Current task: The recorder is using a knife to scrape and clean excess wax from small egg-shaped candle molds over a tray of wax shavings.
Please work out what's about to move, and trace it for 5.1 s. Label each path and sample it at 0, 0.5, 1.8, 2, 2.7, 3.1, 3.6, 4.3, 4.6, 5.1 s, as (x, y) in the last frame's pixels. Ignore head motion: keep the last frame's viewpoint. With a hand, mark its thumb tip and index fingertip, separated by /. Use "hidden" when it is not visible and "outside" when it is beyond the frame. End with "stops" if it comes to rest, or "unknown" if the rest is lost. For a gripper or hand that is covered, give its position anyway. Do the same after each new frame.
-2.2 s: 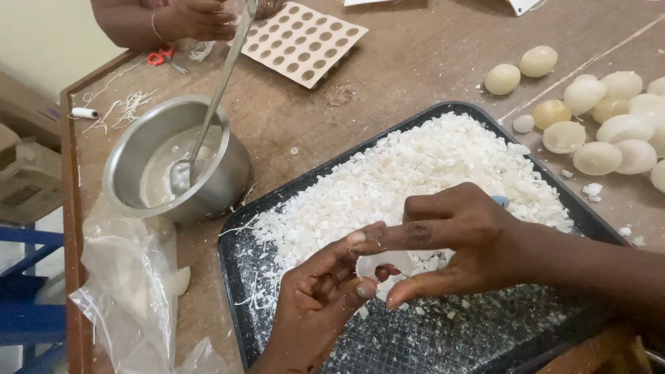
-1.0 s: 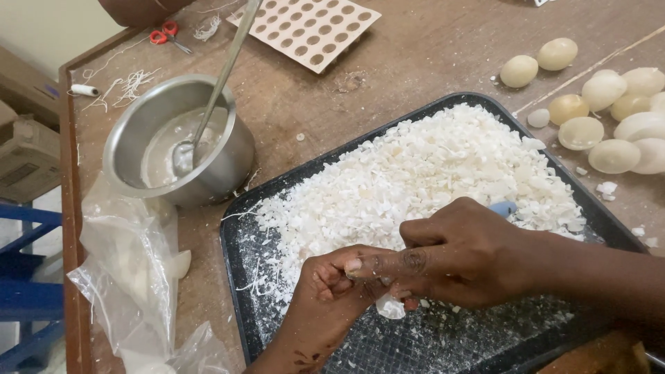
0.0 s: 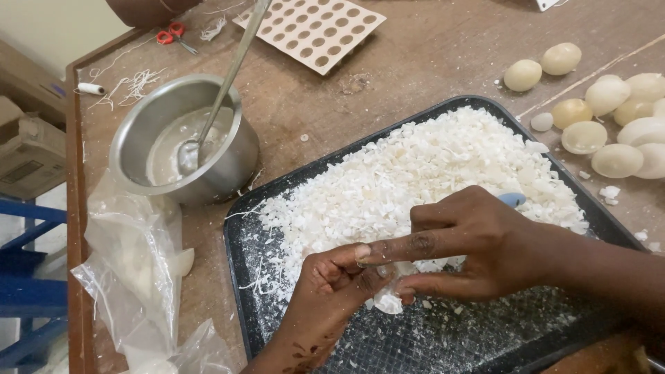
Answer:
knife with blue handle: (507, 201) (501, 209) (519, 219) (518, 214) (508, 212) (502, 209) (503, 207) (516, 203) (503, 207) (500, 219)
translucent wax shell piece: (389, 293) (388, 304) (373, 247) (377, 250) (394, 267) (379, 273) (385, 269) (388, 253) (392, 267) (397, 275)
left hand: (385, 272)/(394, 259) (390, 281)/(401, 272) (377, 252)/(371, 224) (384, 257)/(379, 232) (376, 277)/(384, 255) (385, 280)/(394, 244) (387, 276)/(395, 245) (384, 264)/(385, 237) (384, 268)/(386, 245) (385, 279)/(394, 250)
right hand: (405, 291)/(376, 262) (408, 298)/(363, 267) (396, 292)/(366, 218) (398, 280)/(368, 224) (397, 294)/(368, 241) (394, 293)/(364, 252) (394, 282)/(366, 262) (406, 301)/(374, 228) (396, 298)/(365, 247) (396, 296)/(364, 248)

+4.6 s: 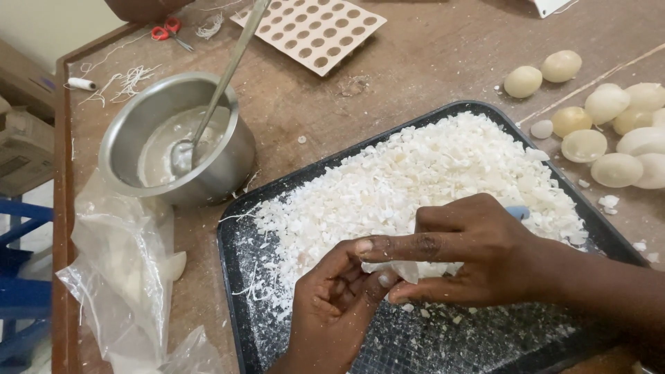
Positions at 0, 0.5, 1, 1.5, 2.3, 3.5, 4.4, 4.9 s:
knife with blue handle: (514, 213) (510, 225) (514, 229) (505, 229) (524, 235) (488, 304) (532, 330) (545, 333)
translucent wax shell piece: (395, 270) (400, 279) (397, 273) (381, 277) (361, 251) (421, 308) (431, 314) (437, 309)
left hand: (386, 271)/(387, 247) (387, 283)/(398, 253) (384, 279)/(393, 248) (384, 280)/(394, 250) (366, 249)/(368, 227) (422, 336)/(420, 310) (427, 335)/(421, 316) (434, 331)/(439, 304)
right hand: (399, 303)/(369, 249) (398, 301)/(368, 250) (395, 297)/(363, 241) (396, 290)/(361, 250) (402, 262)/(362, 218) (558, 341)/(502, 294) outside/(490, 320) outside/(492, 315)

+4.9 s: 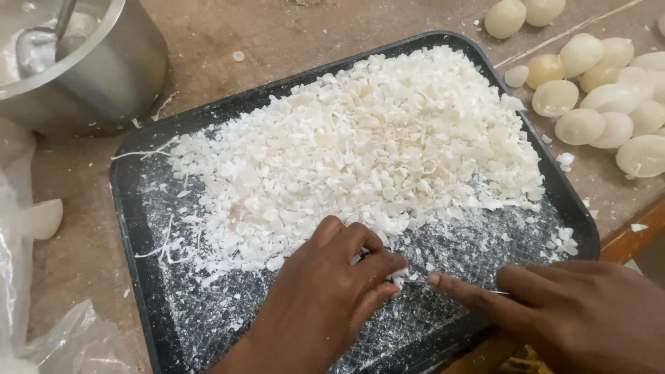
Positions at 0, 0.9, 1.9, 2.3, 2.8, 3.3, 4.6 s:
knife with blue handle: (497, 293) (501, 292) (488, 290) (478, 292) (482, 286) (491, 265) (584, 170)
left hand: (395, 299)/(401, 269) (411, 299)/(406, 272) (400, 289)/(399, 272) (400, 293)/(397, 274) (400, 294)/(400, 271) (400, 277)/(410, 242) (387, 236)/(387, 228)
right hand: (498, 359)/(446, 278) (502, 360)/(447, 275) (506, 354)/(439, 276) (497, 359)/(447, 281) (505, 328)/(427, 265) (515, 341)/(455, 250) (415, 273)/(370, 206)

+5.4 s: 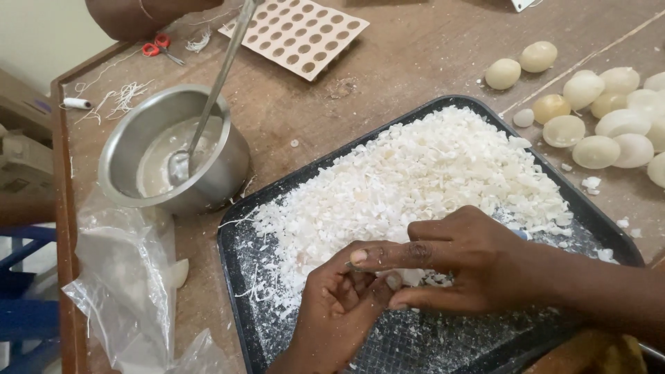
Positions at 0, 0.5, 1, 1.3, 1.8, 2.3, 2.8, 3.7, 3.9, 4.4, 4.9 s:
knife with blue handle: (519, 235) (520, 229) (511, 233) (511, 228) (509, 225) (394, 217) (443, 232) (380, 250) (398, 248) (393, 273) (434, 302)
translucent wax shell piece: (405, 276) (407, 285) (395, 294) (396, 286) (396, 268) (355, 237) (368, 263) (371, 291) (360, 286) (341, 307) (409, 324)
left hand: (394, 279)/(397, 261) (396, 281)/(406, 273) (390, 276)/(407, 273) (390, 276)/(407, 273) (375, 268)/(396, 264) (350, 239)/(363, 228) (365, 266)/(371, 250) (372, 300)/(361, 279) (364, 293)/(366, 273) (334, 313)/(337, 291) (388, 323)/(398, 298)
right hand: (400, 310)/(364, 263) (403, 308)/(382, 276) (409, 304)/(363, 270) (411, 296)/(364, 282) (407, 302)/(368, 295) (420, 226)/(378, 195) (410, 247)/(378, 239) (397, 251)/(371, 234) (400, 255)/(374, 247) (428, 260)/(394, 258) outside/(373, 296)

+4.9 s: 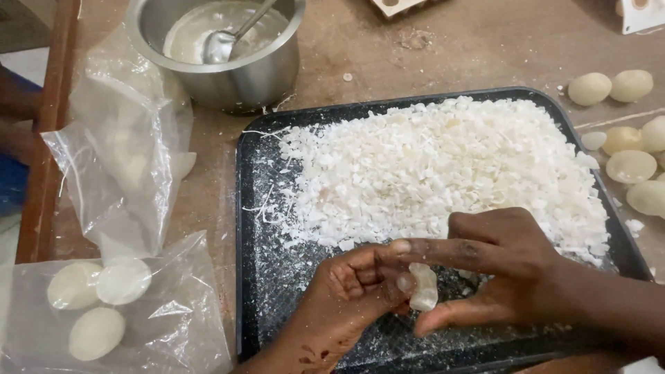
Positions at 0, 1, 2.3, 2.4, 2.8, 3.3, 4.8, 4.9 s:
knife with blue handle: (468, 270) (531, 245) (438, 221) (432, 235) (431, 218) (414, 227) (446, 278) (442, 285)
translucent wax shell piece: (422, 287) (431, 275) (394, 241) (400, 246) (398, 251) (413, 252) (428, 280) (426, 282)
left hand: (403, 278)/(415, 260) (417, 285)/(424, 267) (392, 250)/(392, 224) (398, 255)/(398, 229) (409, 269)/(398, 238) (406, 269)/(413, 241) (415, 281)/(426, 269) (414, 278)/(425, 269)
right hand: (432, 340)/(406, 245) (418, 317)/(390, 286) (461, 230)/(435, 197) (457, 235)/(423, 203) (465, 233)/(424, 188) (435, 286)/(405, 215) (430, 303)/(390, 292) (429, 314)/(388, 305)

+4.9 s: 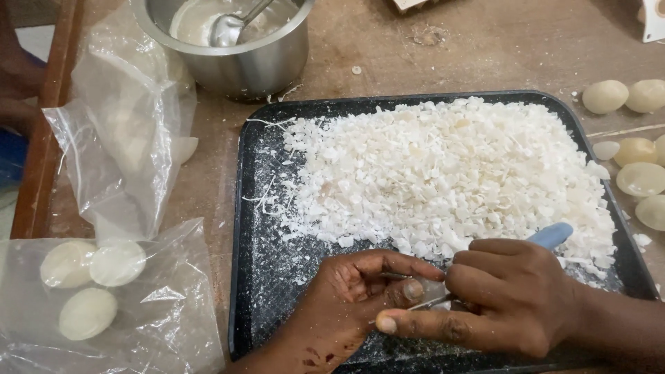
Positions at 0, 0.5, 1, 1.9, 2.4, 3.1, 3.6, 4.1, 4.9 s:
knife with blue handle: (447, 297) (438, 225) (401, 244) (418, 237) (488, 312) (485, 208) (451, 309) (421, 270) (339, 272)
translucent wax shell piece: (430, 293) (390, 256) (382, 250) (363, 236) (333, 220) (317, 221) (299, 214) (277, 207) hidden
left hand: (417, 288)/(429, 278) (382, 263)/(386, 243) (387, 254)/(376, 221) (362, 236)/(364, 226) (322, 213)/(328, 208) (305, 207)/(320, 202) (332, 254)/(348, 266) (281, 217)/(300, 187) (270, 210)/(280, 180)
right hand: (432, 326)/(390, 315) (446, 263)/(425, 199) (447, 252)/(400, 220) (456, 268)/(412, 216) (508, 325)/(531, 316) (489, 227)/(501, 224) (474, 326)/(489, 318) (482, 286)/(444, 255) (402, 310)/(354, 266)

